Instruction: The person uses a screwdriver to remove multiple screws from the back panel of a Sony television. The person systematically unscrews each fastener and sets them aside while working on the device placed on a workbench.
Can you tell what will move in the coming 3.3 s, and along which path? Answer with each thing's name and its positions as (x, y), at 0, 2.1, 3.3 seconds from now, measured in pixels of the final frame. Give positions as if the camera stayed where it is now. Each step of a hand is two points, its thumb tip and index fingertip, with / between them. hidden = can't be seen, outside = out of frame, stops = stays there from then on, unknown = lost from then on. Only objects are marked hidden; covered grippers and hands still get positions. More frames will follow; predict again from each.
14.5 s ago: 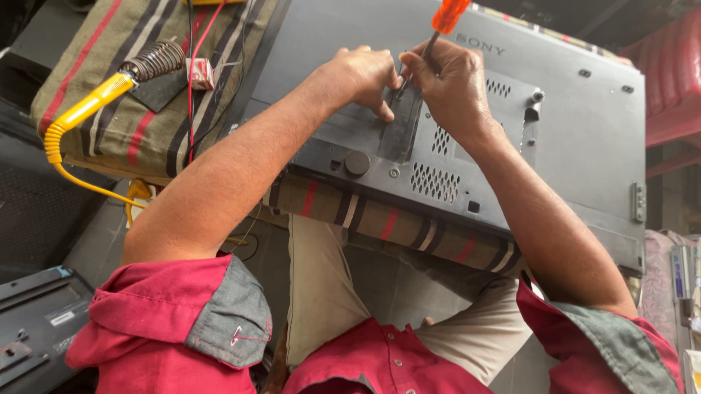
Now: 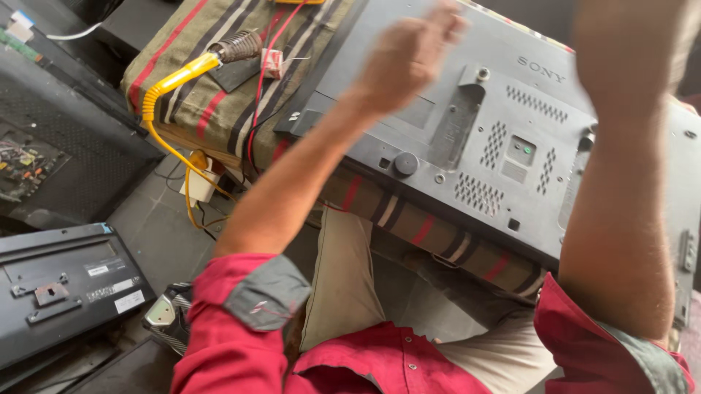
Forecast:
left hand: (442, 34)/(452, 20) (417, 175)/(422, 146) (444, 225)/(447, 159)
right hand: (584, 4)/outside (386, 181)/(407, 154) (500, 243)/(548, 197)

